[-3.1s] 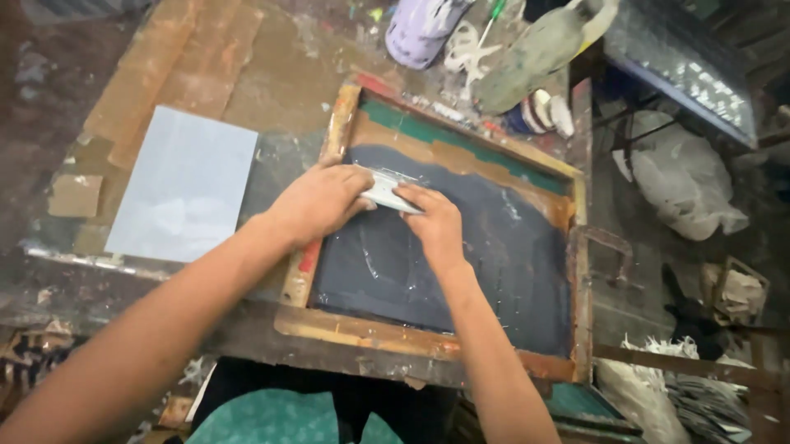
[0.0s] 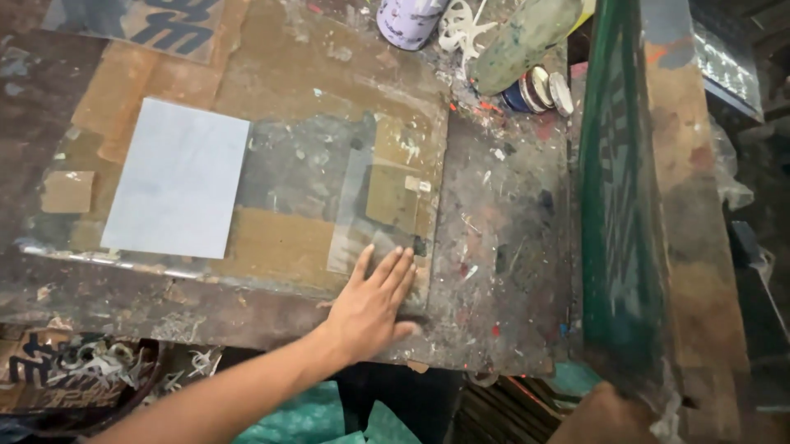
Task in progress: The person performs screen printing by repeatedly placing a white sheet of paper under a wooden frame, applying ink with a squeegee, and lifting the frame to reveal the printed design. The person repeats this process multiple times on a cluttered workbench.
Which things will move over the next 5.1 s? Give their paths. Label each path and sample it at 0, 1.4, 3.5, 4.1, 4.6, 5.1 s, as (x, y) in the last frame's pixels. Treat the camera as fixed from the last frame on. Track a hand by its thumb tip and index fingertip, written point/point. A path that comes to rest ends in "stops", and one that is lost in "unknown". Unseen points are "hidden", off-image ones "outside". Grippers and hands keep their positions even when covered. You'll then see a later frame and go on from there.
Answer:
wooden screen printing frame: hidden (435, 224) hidden hidden (627, 210) (425, 218)
white squeegee: hidden (377, 193) hidden hidden hidden (483, 288)
translucent plastic sheet: (377, 216) hidden (128, 20) stops
translucent plastic sheet: hidden hidden (179, 175) (374, 207) (364, 218) (364, 218)
left hand: (414, 329)/(410, 266) (360, 212)/(356, 189) (239, 198)/(234, 178) (360, 223)/(349, 189) (403, 344)/(399, 282) (289, 247)/(269, 222)

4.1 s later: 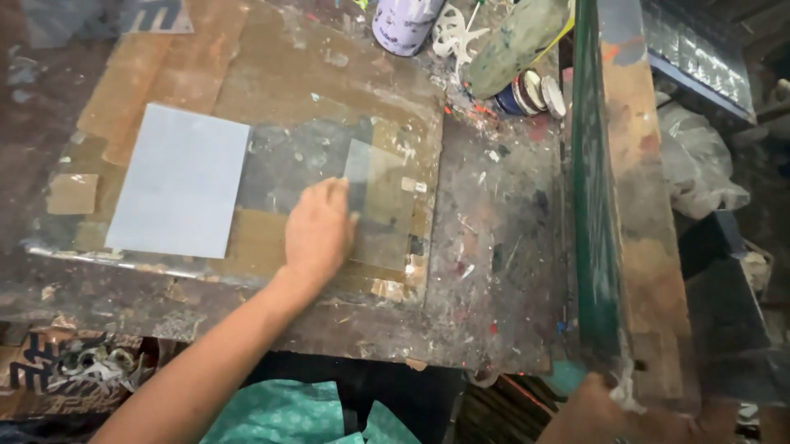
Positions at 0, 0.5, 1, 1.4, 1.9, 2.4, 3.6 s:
wooden screen printing frame: hidden (616, 204) (424, 212) (443, 216) hidden hidden (429, 213)
white squeegee: hidden hidden (480, 282) (444, 297) hidden hidden (380, 202)
left hand: (360, 220)/(349, 187) (404, 335)/(399, 276) (293, 242)/(273, 218) (310, 255)/(304, 221) (344, 209)/(314, 158) (411, 311)/(391, 246) (353, 200)/(347, 174)

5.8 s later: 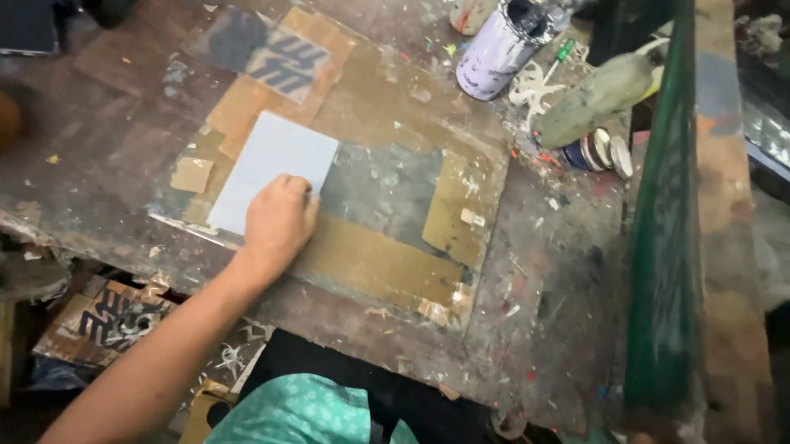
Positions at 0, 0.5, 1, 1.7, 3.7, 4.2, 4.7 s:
wooden screen printing frame: hidden hidden (695, 265) (477, 242) hidden hidden hidden
translucent plastic sheet: (274, 173) (434, 214) (436, 227) hidden (499, 254) (367, 80) (368, 76)
translucent plastic sheet: hidden hidden hidden hidden hidden (255, 174) (373, 189)
left hand: (317, 200)/(304, 190) (402, 193)/(401, 180) (448, 344)/(451, 282) (358, 250)/(338, 225) (478, 271)/(478, 258) (337, 150)/(316, 151) (356, 183)/(357, 163)

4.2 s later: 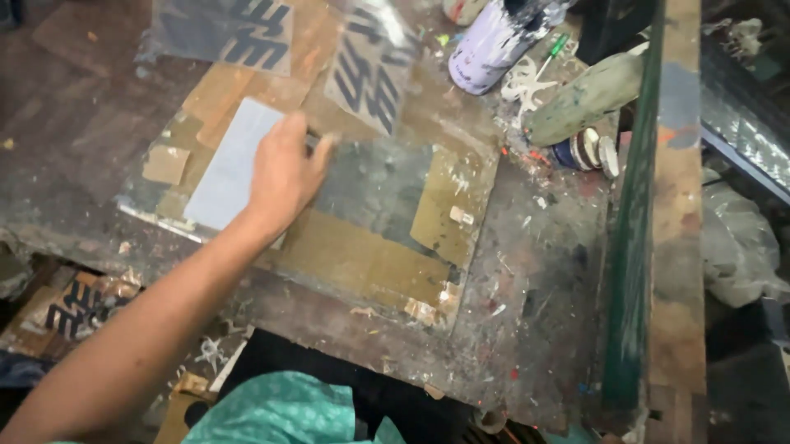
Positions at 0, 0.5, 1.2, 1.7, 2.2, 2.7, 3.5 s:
wooden screen printing frame: hidden hidden (667, 285) (491, 243) (472, 265) (481, 243) (506, 236)
white squeegee: hidden hidden hidden (533, 324) (424, 294) (409, 244) (500, 338)
translucent plastic sheet: (247, 166) (371, 189) (418, 238) hidden hidden hidden hidden
left hand: (333, 145)/(312, 144) (354, 181)/(356, 160) (428, 359)/(435, 295) (384, 263)/(390, 226) (366, 247)/(354, 224) (386, 267)/(390, 242) (376, 276)/(382, 236)

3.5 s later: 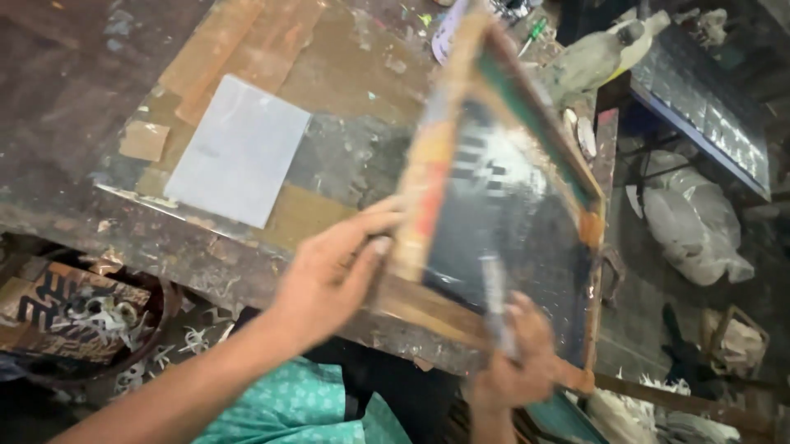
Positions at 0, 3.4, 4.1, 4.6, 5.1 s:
wooden screen printing frame: (500, 210) hidden (669, 255) (550, 231) (449, 222)
white squeegee: (497, 306) hidden hidden hidden (534, 300)
left hand: (380, 250)/(384, 213) (432, 334)/(437, 278) (448, 315)/(451, 267) (434, 251)/(430, 210) (333, 197)/(341, 191)

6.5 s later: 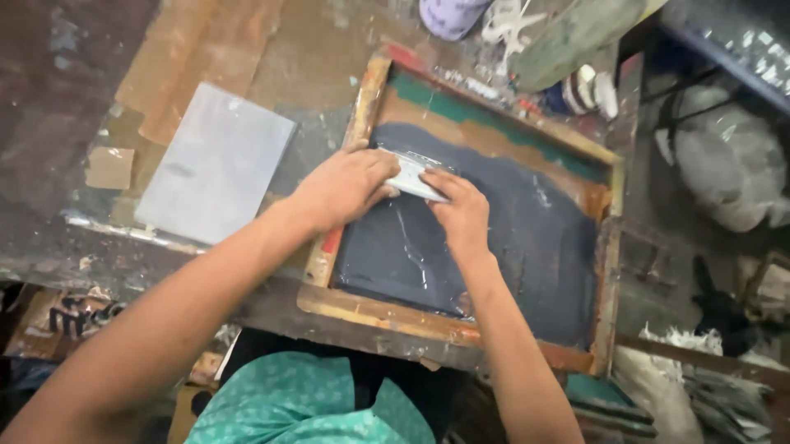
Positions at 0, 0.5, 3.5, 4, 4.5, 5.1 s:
wooden screen printing frame: (469, 222) (469, 222) hidden hidden (692, 233) (457, 214)
white squeegee: (413, 178) (382, 305) hidden hidden hidden (512, 257)
translucent plastic sheet: hidden hidden (216, 141) (418, 192) (398, 212) hidden
left hand: (391, 196)/(394, 172) (348, 329)/(351, 285) (166, 143)/(148, 132) (396, 190)/(385, 161) (424, 343)/(426, 278) (327, 222)/(324, 200)
right hand: (427, 206)/(422, 180) (414, 335)/(398, 300) unknown

